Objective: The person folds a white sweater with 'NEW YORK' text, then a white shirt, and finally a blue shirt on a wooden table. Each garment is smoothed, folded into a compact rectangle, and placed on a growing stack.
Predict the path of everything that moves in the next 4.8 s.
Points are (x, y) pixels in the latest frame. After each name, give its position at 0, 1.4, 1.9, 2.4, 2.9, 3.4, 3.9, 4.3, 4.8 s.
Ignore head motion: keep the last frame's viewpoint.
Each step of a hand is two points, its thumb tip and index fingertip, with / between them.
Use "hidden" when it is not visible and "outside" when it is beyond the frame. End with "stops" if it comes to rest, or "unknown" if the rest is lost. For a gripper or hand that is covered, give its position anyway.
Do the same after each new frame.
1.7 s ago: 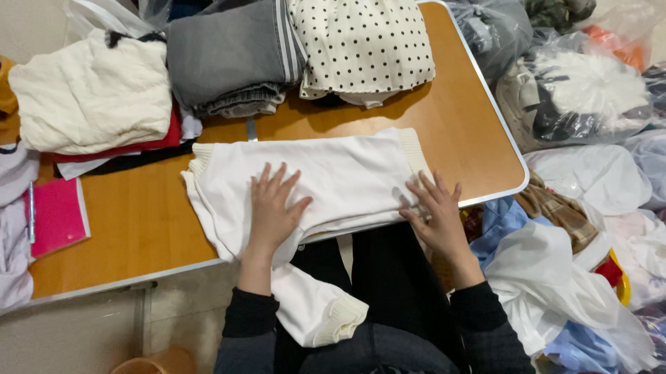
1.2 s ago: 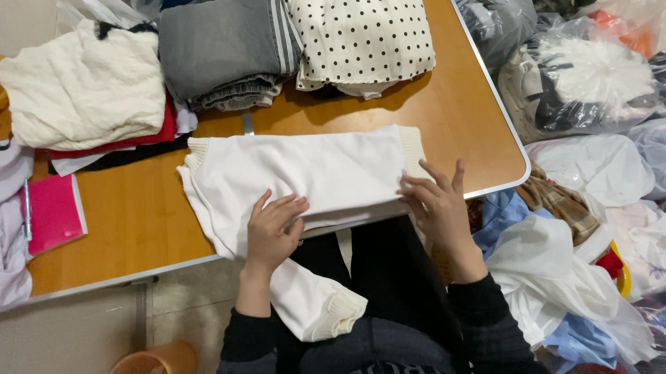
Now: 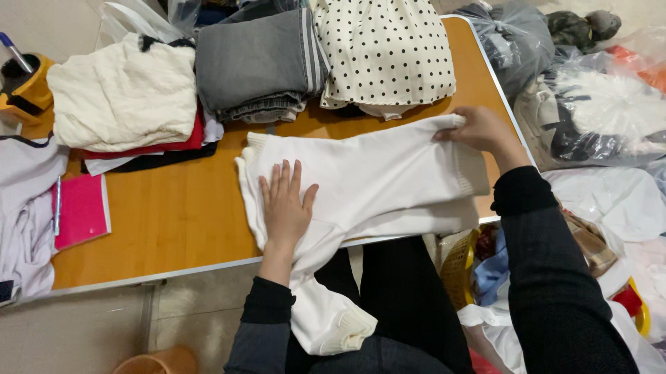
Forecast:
white sweater with cream ribbed cuffs: (349, 192) (348, 194) (348, 198) (349, 201) (348, 199) (343, 200) (350, 195) (336, 188) (339, 166)
left hand: (317, 186)/(297, 161) (334, 248)/(316, 213) (310, 255)/(318, 245) (258, 181)/(244, 192) (251, 180)/(238, 184) (233, 167)/(224, 174) (306, 168)/(287, 147) (312, 169)/(289, 143) (314, 155)/(289, 133)
right hand: (436, 141)/(450, 121) (455, 223)/(446, 207) (460, 224)/(444, 211) (431, 181)/(427, 172) (401, 174)/(413, 152) (400, 175)/(414, 151) (365, 180)/(377, 149) (377, 184)/(403, 155) (380, 158)/(397, 129)

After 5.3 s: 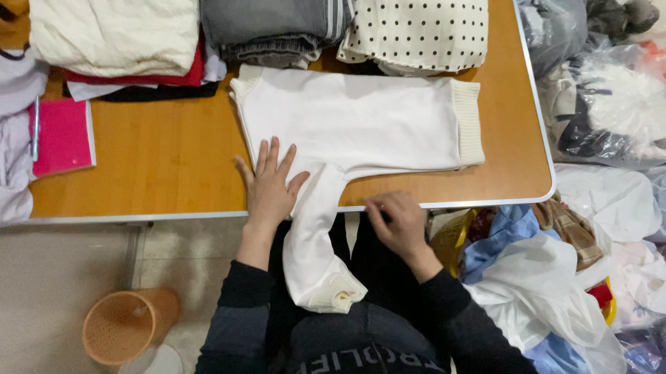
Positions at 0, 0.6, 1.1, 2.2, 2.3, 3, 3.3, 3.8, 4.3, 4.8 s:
left hand: (307, 175)/(293, 149) (275, 227)/(272, 233) (289, 232)/(284, 240) (283, 212)/(275, 220) (273, 219)/(263, 221) (333, 281)/(328, 262) (340, 302)/(334, 268) (269, 119)/(273, 106) (293, 79)/(288, 60) (285, 75)/(282, 51)
right hand: (370, 205)/(373, 202) (337, 298)/(320, 274) (337, 292)/(326, 275) (341, 300)/(339, 260) (344, 297)/(345, 254) (372, 255)/(356, 226) (352, 232)/(323, 211) (334, 197)/(342, 172) (295, 180)/(290, 147) (319, 168)/(317, 150)

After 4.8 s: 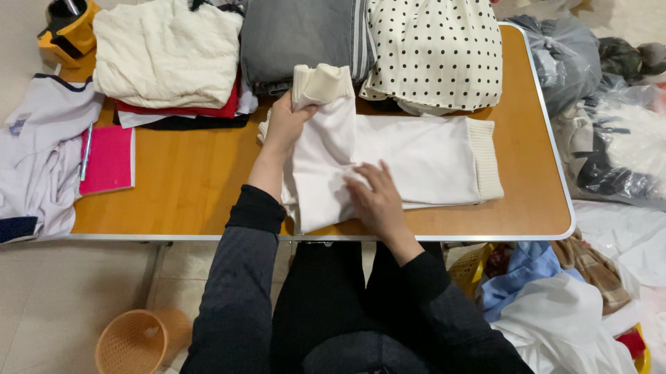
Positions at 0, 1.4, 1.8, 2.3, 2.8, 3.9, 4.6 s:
left hand: (316, 107)/(314, 85) (319, 153)/(324, 141) (341, 170)/(350, 156) (320, 157)/(312, 142) (329, 179)/(320, 152) (340, 200)/(305, 162) (351, 172)/(333, 142)
right hand: (344, 195)/(343, 178) (359, 113)/(358, 138) (347, 131)/(351, 143) (339, 133)/(368, 127) (332, 156)/(331, 133) (342, 167)/(341, 141) (380, 155)/(367, 122)

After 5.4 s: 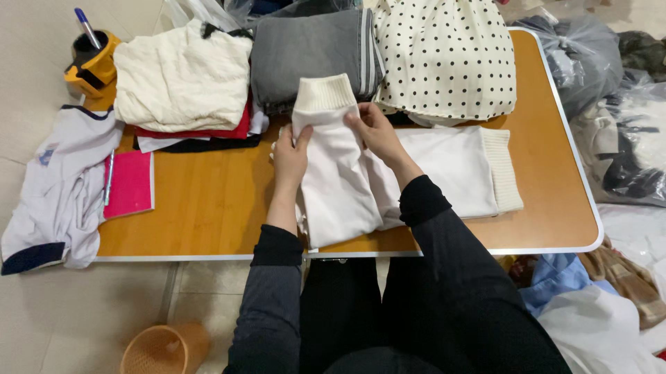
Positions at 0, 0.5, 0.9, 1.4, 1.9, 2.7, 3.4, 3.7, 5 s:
white sweater with cream ribbed cuffs: (387, 181) (388, 175) (389, 174) (391, 179) (392, 180) (394, 180) (395, 179) (389, 180) (399, 189)
left hand: (312, 128)/(306, 127) (296, 122)/(298, 125) (294, 111)/(304, 102) (305, 140)/(303, 121) (306, 169)/(320, 134) (316, 156)/(329, 137) (343, 166)/(338, 141) (344, 167)/(338, 141) (392, 190)/(365, 158)
right hand: (352, 115)/(351, 112) (348, 157)/(351, 159) (349, 137)/(344, 135) (345, 134)/(342, 117) (350, 136)/(361, 134) (355, 142)/(344, 136) (351, 163)/(351, 136) (389, 191)/(393, 164) (392, 250)/(389, 243)

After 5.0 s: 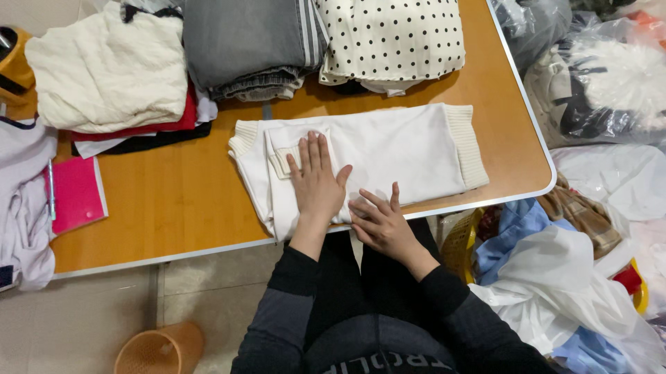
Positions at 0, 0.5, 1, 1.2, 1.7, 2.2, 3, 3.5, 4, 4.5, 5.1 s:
white sweater with cream ribbed cuffs: (356, 164) (355, 165) (356, 166) (357, 168) (300, 178) stops
left hand: (349, 166)/(318, 137) (356, 171)/(323, 139) (364, 186)/(340, 153) (365, 187)/(341, 153) (230, 175)/(244, 160) (243, 173)/(237, 166) (248, 138)/(226, 125) (304, 155)/(283, 133) (294, 156)/(283, 133) (267, 148)/(245, 127) (300, 164)/(271, 142)
right hand: (355, 226)/(352, 219) (386, 204)/(403, 175) (439, 179)/(492, 184) (451, 169)/(477, 169) (286, 209)/(284, 190) (278, 227)/(263, 215) (306, 174)/(299, 167) (294, 176)/(295, 140) (306, 217)/(318, 180) (313, 232)/(327, 192) (304, 168)/(299, 135)

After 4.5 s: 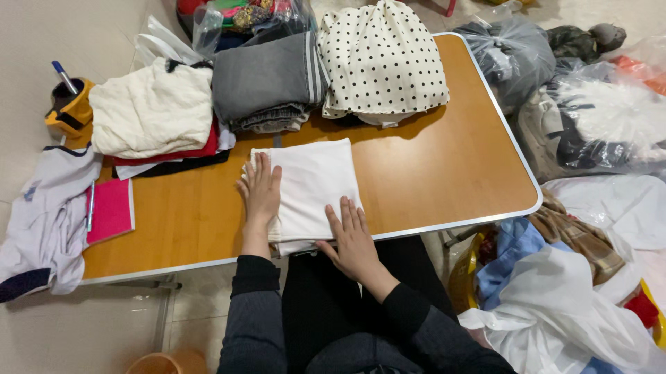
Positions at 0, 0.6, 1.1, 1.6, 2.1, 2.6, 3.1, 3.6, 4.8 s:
white sweater with cream ribbed cuffs: (305, 195) (303, 194) (303, 201) (303, 196) (311, 205) (360, 198) (358, 196) (308, 141) (273, 67)
left hand: (278, 169)/(260, 152) (307, 182)/(282, 164) (312, 194)/(287, 167) (266, 184)/(244, 176) (281, 208)/(252, 207) (323, 193)/(291, 182) (327, 203)/(297, 184) (268, 161)/(246, 141) (293, 152)/(266, 129)
right hand: (317, 242)/(330, 205) (310, 186)/(306, 158) (313, 198)/(314, 169) (297, 264)/(310, 211) (352, 236)/(332, 234) (400, 212)/(420, 204) (377, 216)/(401, 199) (343, 165)/(359, 138) (316, 172)/(325, 145)

